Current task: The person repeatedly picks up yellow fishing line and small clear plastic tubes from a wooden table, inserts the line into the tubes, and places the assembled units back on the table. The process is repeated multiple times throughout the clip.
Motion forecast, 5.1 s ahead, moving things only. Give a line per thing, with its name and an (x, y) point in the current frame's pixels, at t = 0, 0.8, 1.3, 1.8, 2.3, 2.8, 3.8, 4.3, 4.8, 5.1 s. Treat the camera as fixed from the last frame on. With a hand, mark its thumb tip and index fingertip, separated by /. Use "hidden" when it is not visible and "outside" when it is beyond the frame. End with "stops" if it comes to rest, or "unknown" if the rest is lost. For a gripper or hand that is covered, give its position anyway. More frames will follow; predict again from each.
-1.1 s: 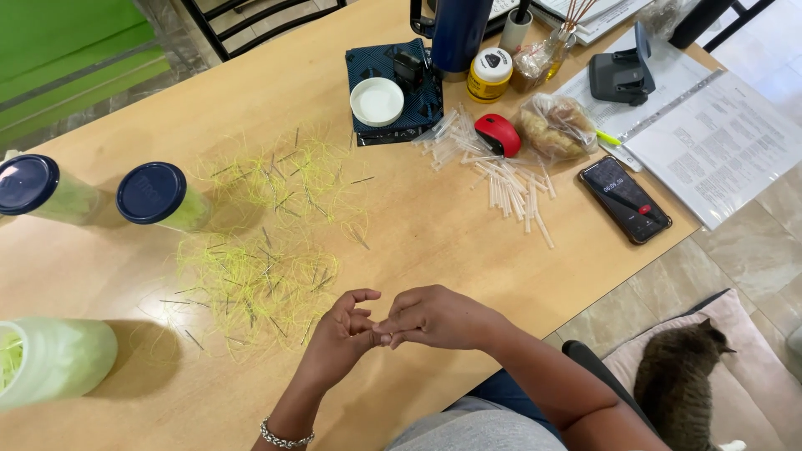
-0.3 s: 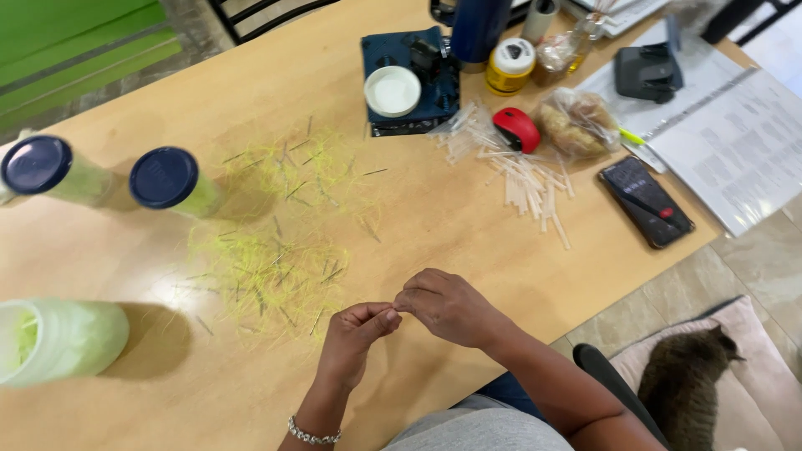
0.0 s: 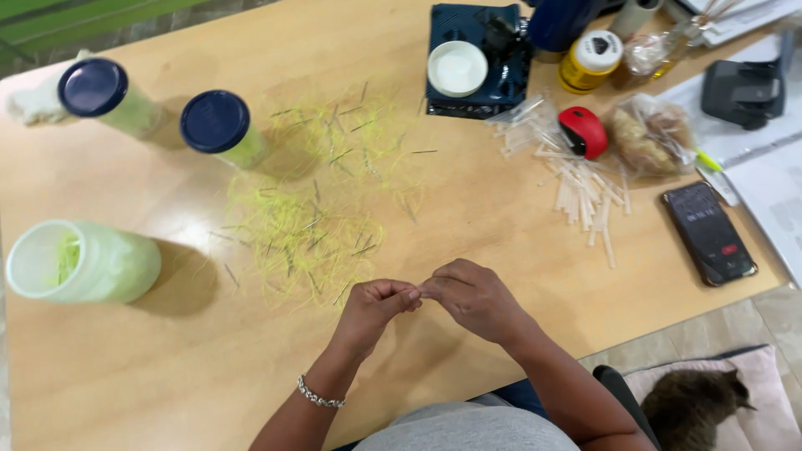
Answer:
yellow fishing line with metal pin: (420, 292) (458, 278) (516, 224) (510, 221) (513, 238) (469, 299) (448, 309) (449, 300) stops
small clear plastic tube: hidden hidden hidden (537, 98) (473, 233) (445, 302) (435, 313) (435, 300) stops
left hand: (421, 293)/(419, 292) (459, 285)/(456, 279) (522, 107)/(521, 112) (532, 96)/(519, 109) (455, 239)/(474, 229) (436, 303)/(446, 307) (446, 317)/(452, 304) (437, 310)/(440, 303) (437, 307)/(440, 304) (436, 301)/(441, 301)
right hand: (424, 295)/(424, 289) (464, 276)/(454, 276) (520, 222)/(516, 222) (518, 221)/(514, 221) (516, 236)/(518, 236) (479, 292)/(480, 293) (443, 308)/(439, 300) (463, 316)/(455, 305) (469, 313)/(458, 317) (465, 309)/(453, 313)

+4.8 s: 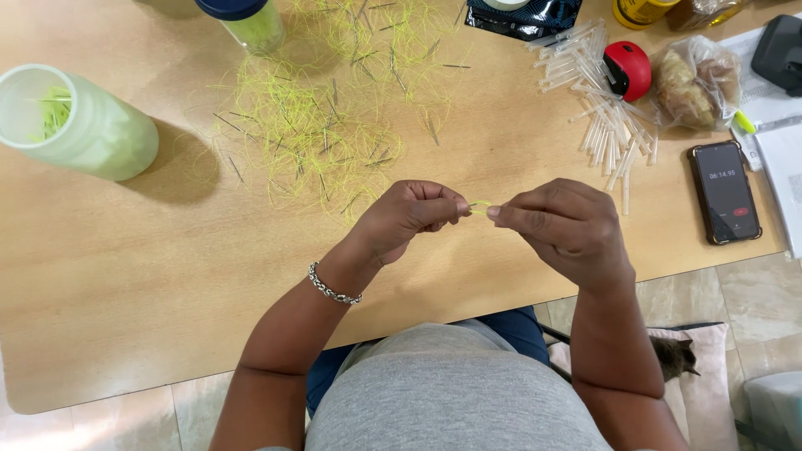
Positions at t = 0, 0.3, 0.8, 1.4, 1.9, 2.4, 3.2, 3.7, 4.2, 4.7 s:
yellow fishing line with metal pin: (479, 207) (477, 203) (484, 187) (490, 187) (471, 213) (469, 210) (468, 215) (462, 210) (431, 205) hidden
small clear plastic tube: (464, 208) (464, 204) (471, 194) (475, 195) (464, 211) (461, 211) (462, 214) (458, 209) (427, 206) hidden
left hand: (465, 209)/(466, 208) (464, 205)/(467, 207) (477, 194)/(477, 192) (475, 199)/(477, 196) (466, 219)/(469, 217) (461, 211)/(472, 203) (467, 216)/(467, 216) (461, 210)/(463, 205) (429, 211)/(431, 205) (254, 143)/(260, 127)
right hand: (504, 211)/(493, 213) (501, 206)/(490, 208) (483, 199)/(495, 188) (493, 192)/(515, 170) (478, 214)/(474, 208) (482, 206)/(476, 205) (479, 222)/(481, 206) (462, 210)/(465, 206) (432, 203)/(433, 206) (433, 200)/(424, 187)

